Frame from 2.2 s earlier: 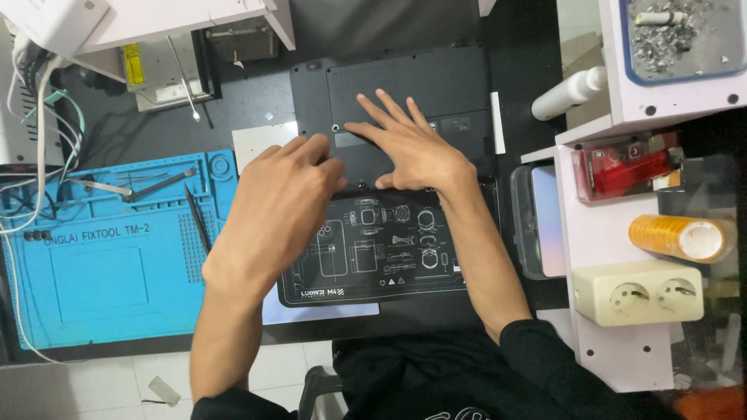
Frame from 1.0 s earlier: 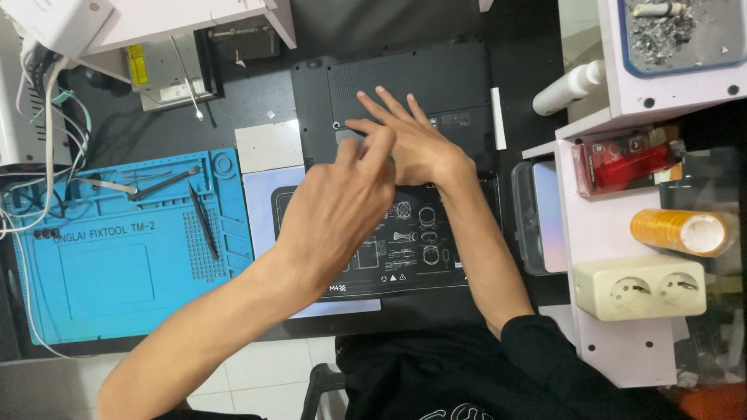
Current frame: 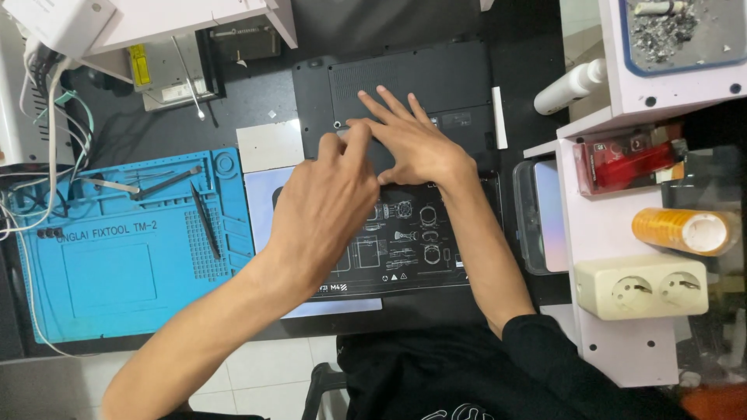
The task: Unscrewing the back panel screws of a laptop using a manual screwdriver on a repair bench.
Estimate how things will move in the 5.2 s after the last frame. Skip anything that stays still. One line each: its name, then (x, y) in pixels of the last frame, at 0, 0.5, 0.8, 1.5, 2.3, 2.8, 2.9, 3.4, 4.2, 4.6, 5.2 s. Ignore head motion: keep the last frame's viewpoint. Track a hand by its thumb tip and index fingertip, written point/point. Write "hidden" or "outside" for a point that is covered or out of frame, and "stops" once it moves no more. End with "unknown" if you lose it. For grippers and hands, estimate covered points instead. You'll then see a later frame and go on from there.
black-handled screwdriver: hidden hidden hidden (355, 187) hidden hidden hidden hidden (318, 146) (349, 115) (368, 74)
left hand: (340, 185)/(336, 164) (354, 194)/(358, 181) (346, 182)/(337, 166) (353, 171)/(321, 174) (330, 181)/(328, 168) (335, 190)/(338, 174) (335, 191)/(336, 179) (324, 191)/(326, 181) (299, 152)/(287, 147) (328, 119)/(314, 109) (346, 79)/(332, 64)
right hand: (387, 188)/(354, 125) (392, 184)/(351, 123) (382, 189)/(354, 122) (384, 189)/(352, 121) (383, 190)/(353, 121) (383, 189)/(352, 122) (383, 188)/(350, 121) (382, 189)/(350, 120) (414, 127)/(405, 116) (466, 80)/(460, 67) (464, 80)/(453, 65)

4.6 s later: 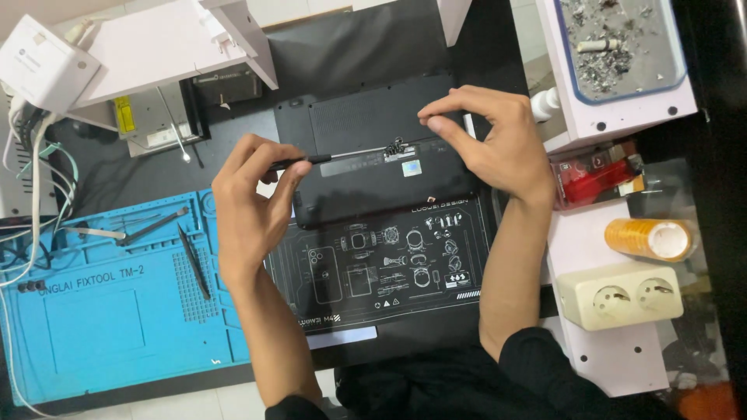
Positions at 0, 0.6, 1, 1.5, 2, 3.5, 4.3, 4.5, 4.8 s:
black-handled screwdriver: (329, 157) (344, 121) (340, 123) (342, 127) (342, 132) (345, 145) stops
left hand: (310, 162)/(297, 154) (324, 126)/(311, 115) (319, 127)/(308, 117) (316, 131)/(306, 121) (317, 134)/(308, 129) (312, 129)/(314, 152) (308, 131)/(309, 158) stops
right hand: (431, 122)/(425, 111) (430, 122)/(419, 110) (429, 124)/(424, 107) (430, 122)/(429, 107) (428, 124)/(428, 110) (419, 135)/(421, 112) (416, 147)/(417, 132) (414, 142)/(415, 131) (412, 137)/(413, 128)

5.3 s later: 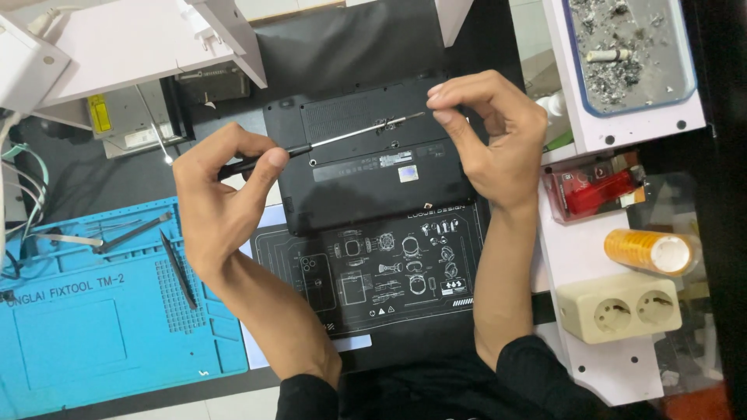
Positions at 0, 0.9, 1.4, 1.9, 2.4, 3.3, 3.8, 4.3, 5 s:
black-handled screwdriver: (315, 146) (319, 146) (314, 146) (317, 146) (299, 150) (313, 226) hidden hidden hidden
left hand: (284, 152)/(269, 156) (290, 152)/(274, 155) (283, 151)/(268, 153) (288, 150)/(272, 153) (275, 160)/(255, 155) (303, 224)/(284, 224) (308, 250)/(326, 219) (319, 230)/(320, 207) (327, 235)/(321, 231)
right hand: (437, 107)/(441, 102) (424, 119)/(437, 102) (430, 116)/(446, 96) (428, 119)/(444, 95) (412, 133)/(422, 84) (358, 224)/(317, 163) (358, 226)/(320, 161) (368, 217)/(321, 164) (356, 221)/(321, 163)

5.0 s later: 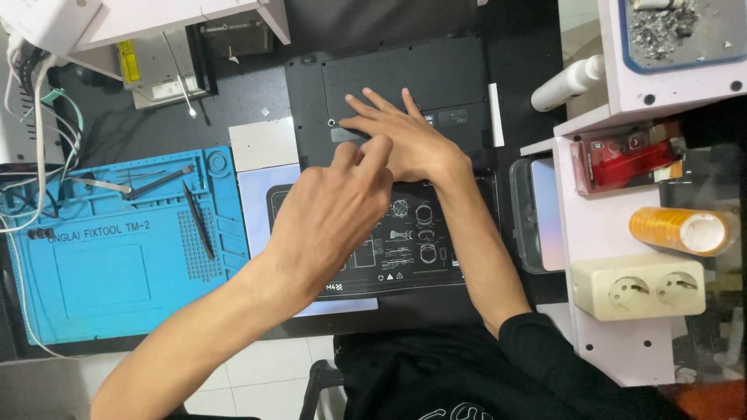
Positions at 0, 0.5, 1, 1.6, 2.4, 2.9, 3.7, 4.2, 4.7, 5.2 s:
left hand: (351, 192)/(345, 188) (350, 189)/(336, 184) (352, 191)/(340, 188) (341, 194)/(340, 173) (341, 176)/(308, 180) (335, 180)/(305, 184) (338, 184)/(331, 183) (319, 182)/(316, 177) (318, 182)/(314, 176) (332, 181)/(332, 171)
right hand: (380, 187)/(347, 124) (383, 190)/(346, 127) (368, 181)/(345, 126) (385, 184)/(344, 123) (383, 178)/(353, 116) stops

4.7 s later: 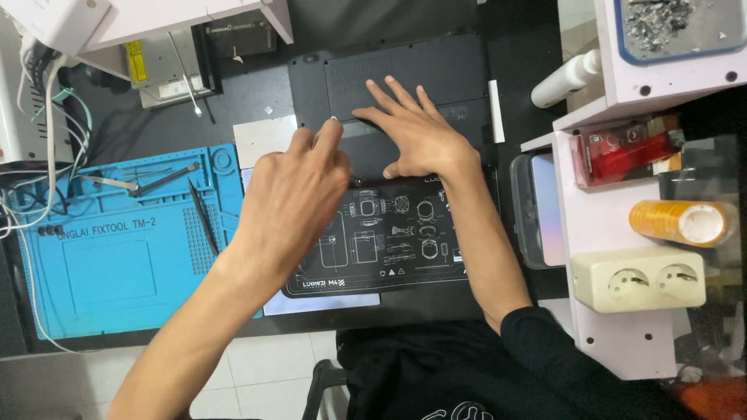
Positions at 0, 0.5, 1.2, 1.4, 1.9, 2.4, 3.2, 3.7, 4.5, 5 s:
black-handled screwdriver: hidden hidden hidden hidden hidden hidden hidden (344, 175) (359, 174) (360, 178)
left hand: (321, 179)/(316, 173) (334, 179)/(333, 169) (323, 180)/(319, 176) (329, 179)/(320, 182) (343, 181)/(340, 178) (334, 180)/(324, 184) (338, 180)/(335, 172) (331, 176)/(304, 173) (345, 184)/(340, 179) (351, 187)/(343, 179)
right hand: (390, 184)/(359, 111) (389, 184)/(359, 111) (390, 183)/(359, 111) (389, 183)/(357, 112) (389, 183)/(358, 111) (390, 184)/(358, 112) (392, 181)/(359, 110) (393, 173)/(359, 110) (425, 138)/(420, 133) (424, 149)/(417, 145)

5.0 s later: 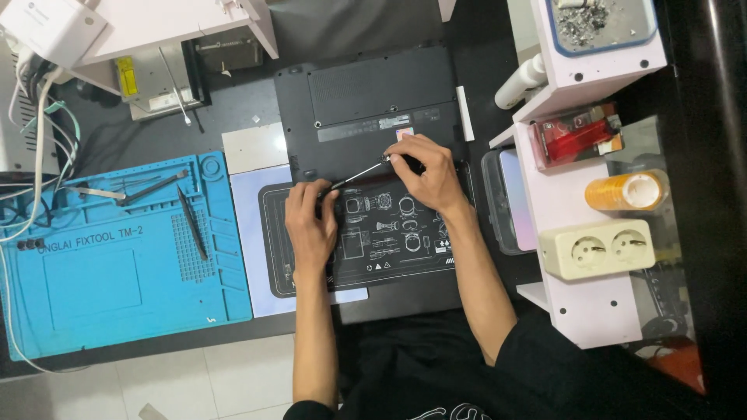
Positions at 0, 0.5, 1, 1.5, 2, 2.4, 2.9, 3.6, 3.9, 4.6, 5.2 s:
black laptop: (369, 119) (369, 119) (369, 119) (368, 115) (372, 108) (371, 91) (370, 84) (371, 81) (371, 80) (372, 80) (374, 88)
black-handled screwdriver: (341, 184) (293, 162) (236, 178) (242, 181) stops
left hand: (332, 191)/(325, 184) (290, 188)/(287, 186) (244, 198)/(232, 199) (300, 148)/(280, 135) (296, 141)/(282, 125) (291, 127)/(282, 115) (296, 124)/(284, 112) (299, 123)/(287, 114) (310, 124)/(288, 113) (290, 124)/(285, 114) (339, 206)/(312, 179)
right hand: (395, 154)/(389, 151) (408, 138)/(414, 110) (453, 124)/(458, 95) (449, 118)/(459, 91) (455, 124)/(472, 82) (457, 116)/(472, 65) (456, 111)/(469, 58) (475, 102)/(477, 55) (473, 100)/(476, 56) (452, 84)/(455, 58) (411, 207)/(415, 170)

